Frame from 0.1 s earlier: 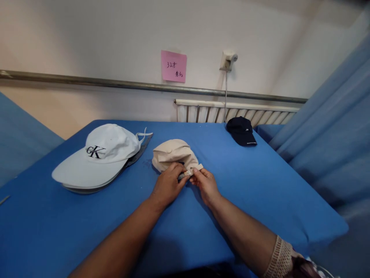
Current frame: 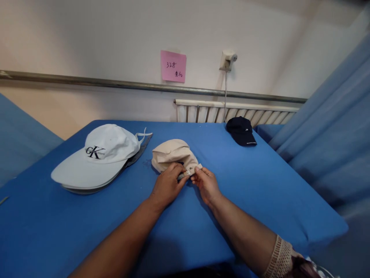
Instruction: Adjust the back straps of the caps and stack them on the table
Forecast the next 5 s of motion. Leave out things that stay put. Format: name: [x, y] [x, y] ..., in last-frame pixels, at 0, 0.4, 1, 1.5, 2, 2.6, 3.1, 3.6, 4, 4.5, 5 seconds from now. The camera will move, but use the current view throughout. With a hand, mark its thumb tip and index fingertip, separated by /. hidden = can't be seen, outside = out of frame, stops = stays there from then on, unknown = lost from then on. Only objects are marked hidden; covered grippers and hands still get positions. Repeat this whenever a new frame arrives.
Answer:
left hand: [187, 176]/[187, 173] [186, 176]/[187, 172] [187, 173]/[187, 175] [187, 171]/[186, 173] [187, 169]/[186, 172] [188, 170]/[187, 168] [179, 166]/[178, 169] [182, 168]/[181, 168] [184, 169]/[182, 169] [192, 174]/[190, 171] [188, 170]/[188, 174]
right hand: [196, 167]/[194, 171] [200, 164]/[196, 168] [195, 168]/[195, 171] [197, 166]/[198, 171] [199, 167]/[203, 171] [191, 173]/[190, 167] [188, 179]/[191, 178] [189, 172]/[193, 172] [193, 171]/[197, 171] stops

